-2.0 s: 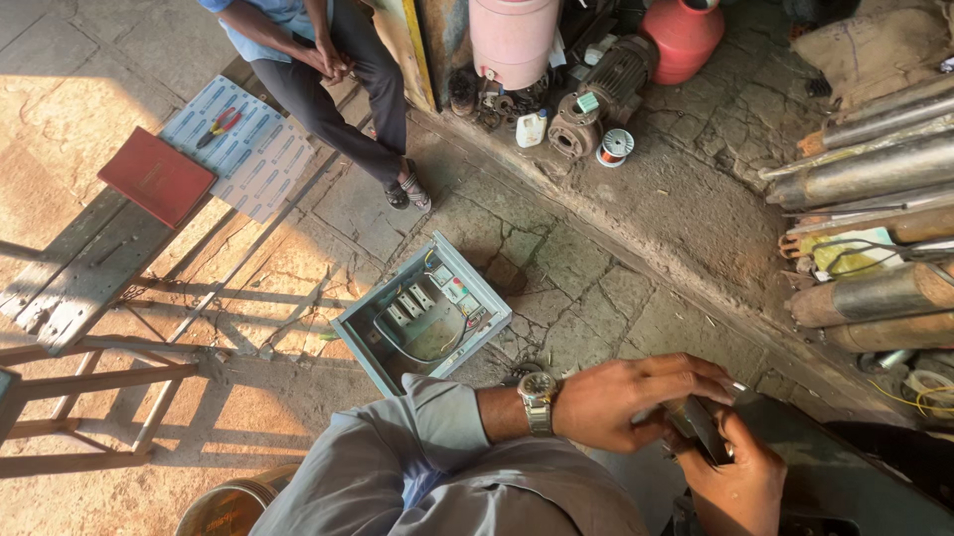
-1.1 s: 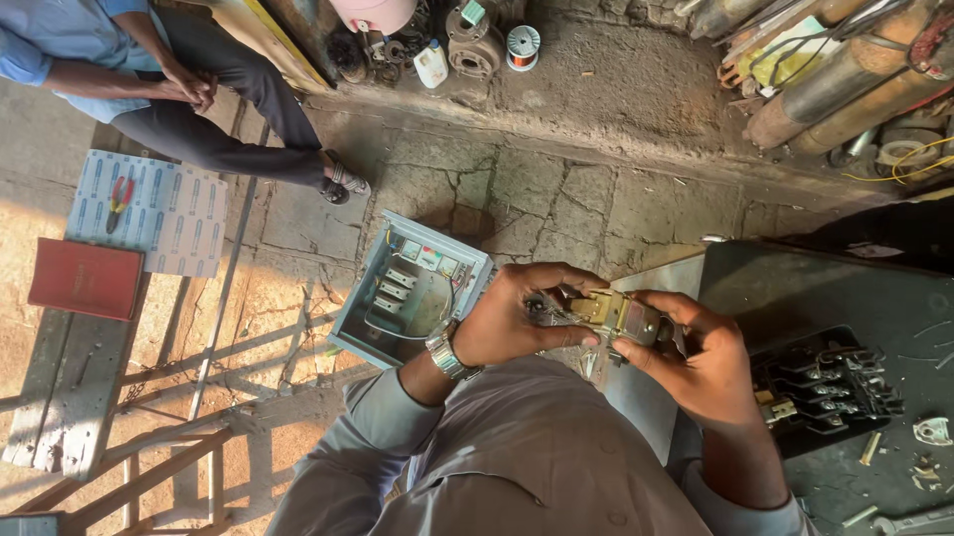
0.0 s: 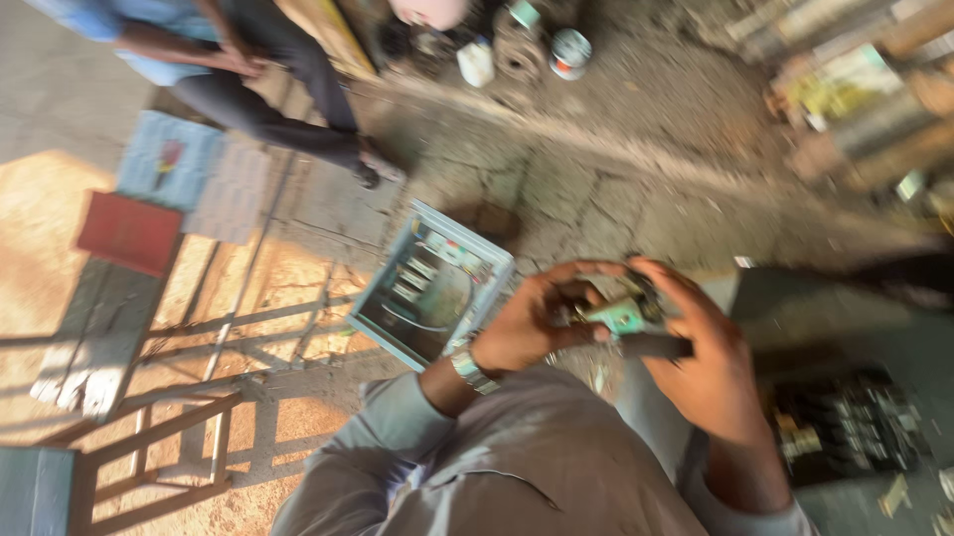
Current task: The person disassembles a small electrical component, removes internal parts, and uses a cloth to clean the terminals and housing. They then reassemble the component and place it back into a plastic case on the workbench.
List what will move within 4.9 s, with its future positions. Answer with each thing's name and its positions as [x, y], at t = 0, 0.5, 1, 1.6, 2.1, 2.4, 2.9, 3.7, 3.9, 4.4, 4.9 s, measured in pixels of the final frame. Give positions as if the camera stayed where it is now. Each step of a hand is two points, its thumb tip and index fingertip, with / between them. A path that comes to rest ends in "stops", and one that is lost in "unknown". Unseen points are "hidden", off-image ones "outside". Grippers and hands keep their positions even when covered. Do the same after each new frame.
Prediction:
small metal switch mechanism with orange bracket: [617, 310] [633, 349] [693, 368] [816, 468] [759, 479] [748, 465] [743, 458] [753, 476] [750, 465] [736, 448] [743, 475]
dark grey abrasive cloth strip: [654, 345] [693, 383] [705, 498] outside outside outside hidden hidden hidden hidden outside
left hand: [606, 338]/[621, 273] [626, 378]/[627, 334] [628, 396]/[647, 342] [713, 434]/[762, 415] [684, 446]/[722, 431] [696, 432]/[729, 414] [713, 423]/[738, 402] [718, 439]/[751, 419] [711, 432]/[742, 410] [705, 422]/[733, 396] [706, 443]/[737, 421]
right hand: [633, 340]/[655, 268] [664, 355]/[667, 327] [700, 460]/[731, 444] outside outside outside outside outside outside outside outside

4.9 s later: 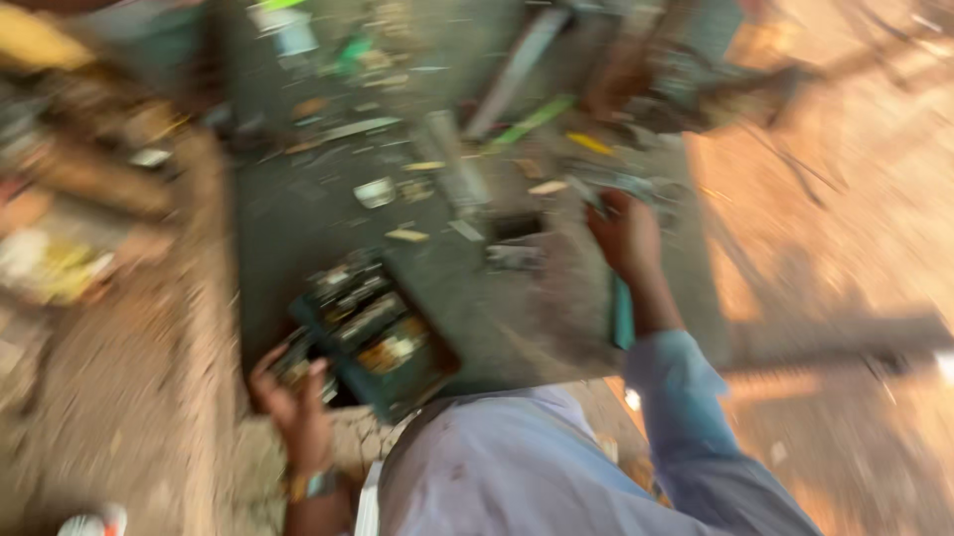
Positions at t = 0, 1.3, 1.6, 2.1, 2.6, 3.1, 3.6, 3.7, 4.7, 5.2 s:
small metal switch mechanism with orange bracket: [303, 368] [254, 381] [245, 315] [325, 218] [337, 203] stops
dark grey abrasive cloth strip: [584, 194] [424, 345] [443, 312] [507, 277] [504, 279] [507, 280] [494, 278] [474, 267] [515, 252] [459, 306]
black contactor block with metal terminals: [350, 289] [350, 289] [360, 299] [425, 278] [417, 283] [400, 275] [326, 365] [330, 371] [338, 397] [352, 405]
dark teal rectangular case: [376, 338] [358, 362] [383, 349] [455, 317] [459, 319] [461, 325] [426, 321] [404, 300] [378, 299] [378, 299]
left hand: [317, 364]/[281, 349] [288, 383]/[232, 365] [284, 329]/[241, 287] [339, 236]/[355, 192] [386, 319]/[410, 239] [397, 319]/[383, 241] [293, 422]/[290, 321] [278, 428]/[300, 320] [215, 447]/[306, 342] [255, 450]/[322, 367]
right hand: [583, 210]/[594, 199] [430, 356]/[416, 320] [454, 325]/[433, 302] [514, 288]/[501, 266] [515, 290]/[500, 269] [509, 291]/[504, 274] [493, 285]/[490, 268] [479, 272]/[479, 256] [493, 277]/[470, 257] [483, 252]/[469, 247]

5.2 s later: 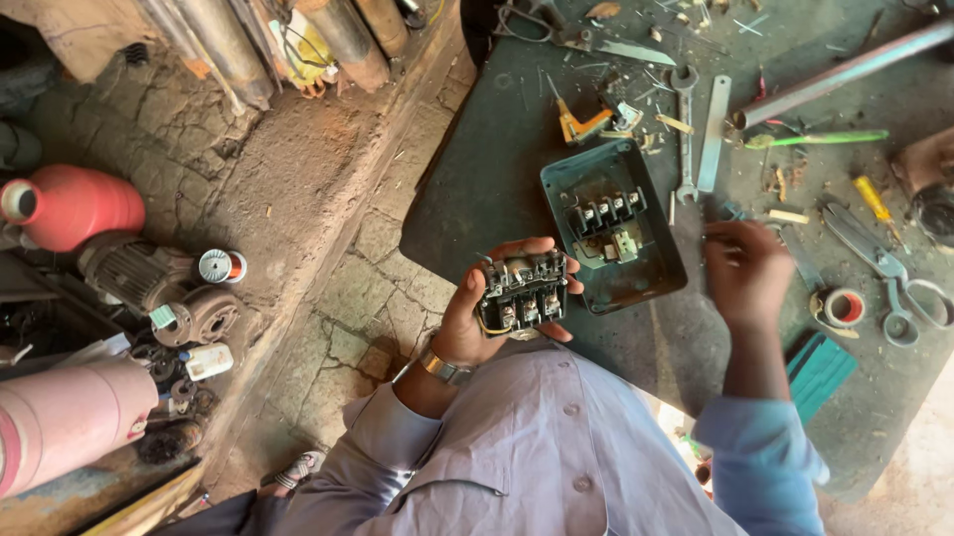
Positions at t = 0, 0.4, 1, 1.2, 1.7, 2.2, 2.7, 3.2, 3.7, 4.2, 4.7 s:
dark grey abrasive cloth strip: [672, 272] [605, 285] [595, 291] [584, 295] [661, 264] [647, 277] [629, 270] [619, 290] [628, 292] [662, 300] [714, 309]
black contactor block with metal terminals: [523, 292] [535, 294] [542, 294] [541, 293] [537, 285] [538, 293] [534, 297] [531, 296] [531, 302] [568, 307] [639, 319]
left hand: [469, 272]/[545, 243] [483, 277]/[555, 245] [510, 300]/[559, 249] [508, 294]/[559, 246] [519, 259]/[551, 226] [537, 288]/[536, 236] [538, 292]/[539, 267] [544, 293]/[535, 271] [537, 290]/[531, 275] [570, 290]/[565, 276] [640, 300]/[627, 285]
right hand: [711, 239]/[701, 226] [624, 323]/[588, 297] [602, 309]/[579, 284] [594, 310]/[571, 288] [634, 298]/[643, 257] [634, 290]/[637, 254] [618, 318]/[618, 278] [613, 307]/[616, 278] [615, 302]/[616, 283] [648, 307]/[642, 292] [701, 316]/[701, 302]

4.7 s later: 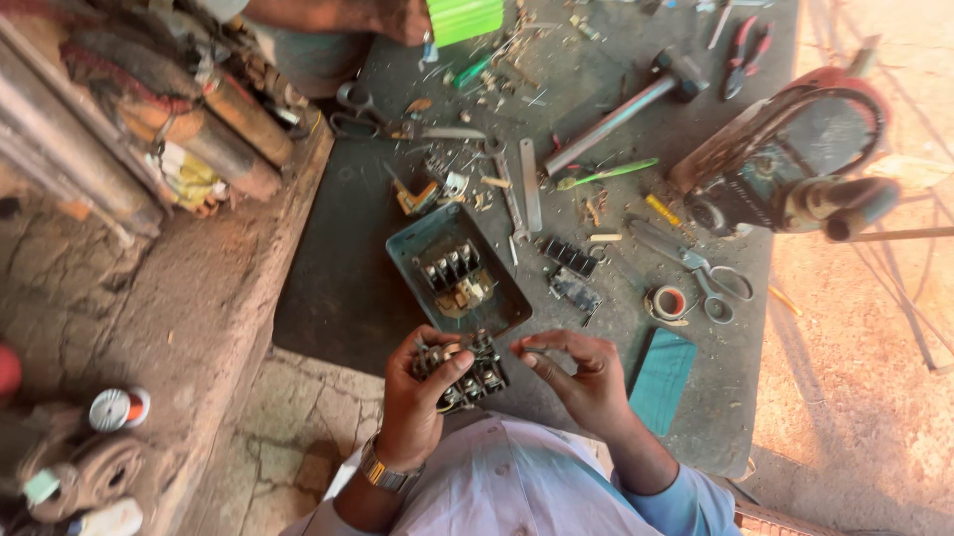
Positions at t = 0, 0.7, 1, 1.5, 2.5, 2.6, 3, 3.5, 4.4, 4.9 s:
dark grey abrasive cloth strip: [534, 348] [488, 352] [439, 371] [359, 404] [378, 407] [377, 410] [374, 410] [369, 416] [369, 421] [369, 411]
black contactor block with metal terminals: [462, 372] [409, 371] [347, 388] [300, 410] [336, 416] stops
left hand: [466, 354]/[455, 342] [414, 360]/[398, 338] [360, 384]/[336, 353] [323, 413]/[287, 385] [356, 422]/[325, 394] [355, 423]/[322, 398] [354, 422]/[328, 398] [354, 426]/[322, 402] [364, 425]/[316, 395] [366, 417]/[274, 369]
right hand: [524, 356]/[522, 344] [497, 353]/[498, 340] [444, 382]/[449, 352] [369, 407]/[363, 397] [387, 411]/[374, 407] [391, 407]/[378, 404] [375, 414]/[368, 414] [370, 417]/[368, 419] [368, 425]/[367, 428] [373, 416]/[365, 413]

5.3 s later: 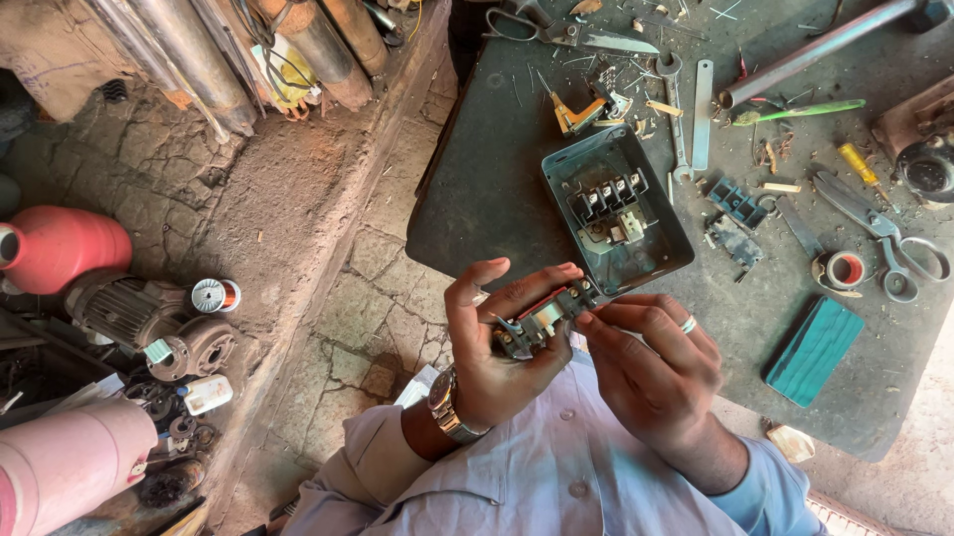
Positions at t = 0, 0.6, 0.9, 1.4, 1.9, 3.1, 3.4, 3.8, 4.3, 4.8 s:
black contactor block with metal terminals: [544, 319] [549, 316] [547, 315] [549, 311] [547, 306] [544, 306] [545, 308] [538, 307] [550, 306] [557, 301]
left hand: [569, 323]/[503, 256] [569, 324]/[505, 251] [568, 323]/[503, 248] [569, 318]/[507, 246] [567, 317]/[518, 259] [566, 316]/[512, 258] [567, 317]/[515, 263] [562, 318]/[511, 272] [563, 320]/[518, 276] [571, 313]/[533, 265]
right hand: [585, 320]/[588, 314] [581, 325]/[588, 315] [583, 319]/[588, 311] [581, 326]/[584, 313] [590, 312]/[587, 301] [591, 313]/[597, 305] [580, 309]/[590, 301] [573, 302]/[583, 308] [589, 302]/[593, 301] [592, 297]/[604, 314]

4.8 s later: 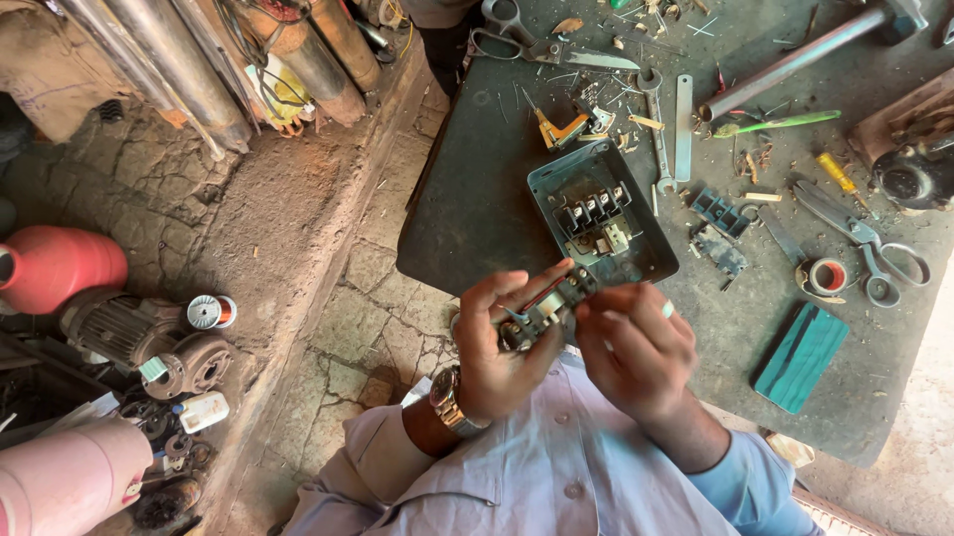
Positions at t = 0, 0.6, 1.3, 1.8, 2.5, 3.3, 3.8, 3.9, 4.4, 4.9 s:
dark grey abrasive cloth strip: [580, 305] [577, 292] [568, 291] [567, 293] [575, 286] [580, 282] [576, 285] [576, 283] [576, 287] [587, 288]
black contactor block with metal terminals: [546, 308] [543, 302] [526, 299] [529, 301] [544, 298] [545, 297] [544, 296] [548, 295] stops
left hand: [560, 320]/[521, 274] [555, 312]/[520, 261] [542, 308]/[494, 256] [548, 309]/[504, 262] [552, 312]/[518, 267] [554, 309]/[522, 262] [555, 308]/[522, 260] [557, 306]/[526, 263] [555, 308]/[526, 263] [563, 308]/[537, 265]
right hand: [580, 304]/[591, 320] [580, 296]/[585, 300] [573, 305]/[578, 300] [566, 299]/[572, 298] [577, 292]/[585, 289] [583, 292]/[587, 293] [578, 301]/[579, 291] [577, 300]/[579, 289] [578, 302]/[578, 294] [584, 300]/[586, 296]

